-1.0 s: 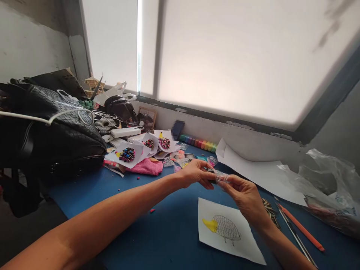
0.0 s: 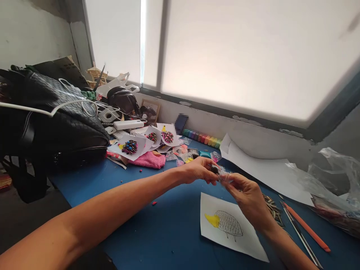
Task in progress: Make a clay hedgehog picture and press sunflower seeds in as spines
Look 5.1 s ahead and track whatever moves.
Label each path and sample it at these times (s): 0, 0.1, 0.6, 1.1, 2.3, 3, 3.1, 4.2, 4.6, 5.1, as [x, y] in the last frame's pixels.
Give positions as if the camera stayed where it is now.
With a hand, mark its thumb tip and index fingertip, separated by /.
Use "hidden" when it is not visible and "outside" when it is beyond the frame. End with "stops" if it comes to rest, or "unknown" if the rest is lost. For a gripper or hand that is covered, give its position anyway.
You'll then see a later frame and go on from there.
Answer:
small clear bag of black clay: [219, 173] [219, 172] [219, 171] [218, 170] [205, 174] [199, 170] stops
tiny black clay ball: hidden hidden hidden hidden [226, 184] hidden hidden [249, 198] hidden hidden
left hand: [221, 181]/[221, 172] [221, 182]/[220, 173] [225, 181]/[219, 174] [226, 180]/[221, 178] [207, 165]/[205, 161] [248, 206]/[235, 211] [249, 204]/[234, 210] [236, 184]/[229, 185] [233, 196]/[234, 196] [240, 188]/[225, 190]
right hand: [220, 181]/[218, 174] [220, 182]/[217, 175] [221, 180]/[219, 176] [221, 179]/[220, 180] [227, 181]/[225, 187] [238, 203]/[233, 203] [239, 202]/[232, 202] [251, 195]/[248, 197] [245, 196]/[247, 198] [254, 194]/[258, 209]

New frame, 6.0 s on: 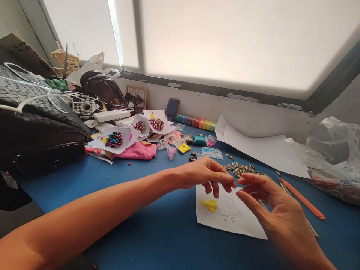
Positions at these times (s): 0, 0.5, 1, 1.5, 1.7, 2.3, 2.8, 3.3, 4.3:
tiny black clay ball: [236, 187] [236, 189] [219, 200] [213, 201] stops
left hand: [243, 181]/[234, 191] [249, 182]/[241, 207] [202, 185]/[209, 186] stops
right hand: [238, 189]/[240, 180] [237, 195]/[236, 193] [217, 201]/[216, 205] [213, 203]/[210, 203] [213, 205]/[210, 204] [215, 205]/[209, 202] [218, 209]/[208, 203] [222, 207]/[211, 201] [223, 204]/[211, 197]

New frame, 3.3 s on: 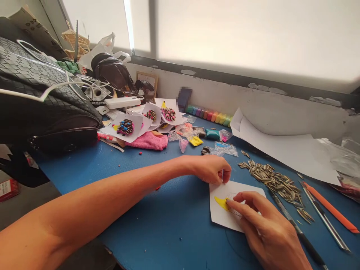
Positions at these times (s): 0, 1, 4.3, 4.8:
left hand: [217, 182]/[224, 185] [217, 182]/[224, 185] [205, 137]/[204, 130] [204, 130]/[201, 126]

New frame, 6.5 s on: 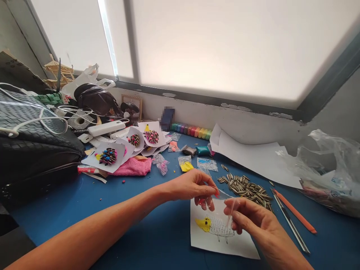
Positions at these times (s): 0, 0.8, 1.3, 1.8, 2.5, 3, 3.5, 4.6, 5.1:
small clear bag of red clay: [220, 205] [225, 200] [223, 201] [224, 203] [226, 206] [224, 207] [224, 209] [219, 190] [198, 180]
left hand: [223, 194]/[218, 200] [225, 189]/[223, 199] [227, 193]/[220, 196] [229, 199]/[219, 204] [232, 205]/[222, 207] [236, 206]/[223, 210] [237, 206]/[224, 213] [217, 182]/[215, 188] [208, 174]/[209, 179]
right hand: [230, 207]/[225, 213] [234, 201]/[230, 203] [231, 202]/[228, 208] [229, 203]/[220, 198] [224, 207]/[219, 205] [225, 209]/[220, 204] [227, 210]/[222, 208] [235, 200]/[232, 198] [235, 201]/[232, 198]

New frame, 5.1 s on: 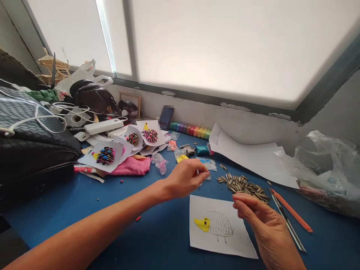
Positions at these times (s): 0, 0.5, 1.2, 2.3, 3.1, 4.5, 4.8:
small clear bag of red clay: [199, 179] [184, 172] stops
tiny red clay ball: [233, 196] [229, 199] [223, 202] [227, 196] [199, 216] hidden [195, 218]
left hand: [208, 174]/[209, 179] [243, 211]/[231, 224] [227, 183]/[216, 194] [231, 193]/[223, 209] [190, 198]/[199, 199] stops
right hand: [235, 202]/[231, 199] [227, 216]/[226, 211] [228, 213]/[222, 202] [224, 206]/[225, 198] [198, 218]/[195, 216] [209, 226]/[191, 215] [212, 225]/[193, 210]

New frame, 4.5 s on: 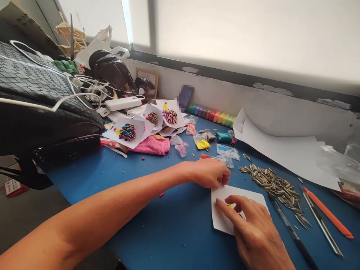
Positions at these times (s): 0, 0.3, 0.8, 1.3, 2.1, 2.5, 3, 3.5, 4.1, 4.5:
small clear bag of black clay: [224, 160] [224, 160] [224, 160] [224, 160] [226, 163] [224, 159] [216, 142] [218, 149] stops
small clear bag of red clay: [206, 157] [206, 157] [206, 157] [206, 157] [205, 145] [201, 143] [203, 140] [204, 143] stops
small bag of yellow clay: [201, 143] [201, 143] [201, 143] [201, 143] [201, 140] [198, 141] [196, 137] [196, 140] stops
left hand: [215, 184]/[223, 187] [215, 185]/[223, 188] [218, 182]/[224, 186] [220, 179]/[223, 180] [225, 173]/[226, 160] [225, 171]/[222, 154] [221, 166]/[221, 155] [231, 170]/[234, 162] [221, 187]/[221, 186] [221, 181]/[221, 184]
right hand: [237, 215]/[217, 202] [242, 215]/[220, 198] [256, 203]/[241, 193] [256, 202]/[240, 194] [253, 207]/[238, 203] [255, 208]/[237, 200] [254, 207]/[238, 203] [256, 205]/[240, 202] [254, 200]/[237, 196] [255, 192]/[244, 188]

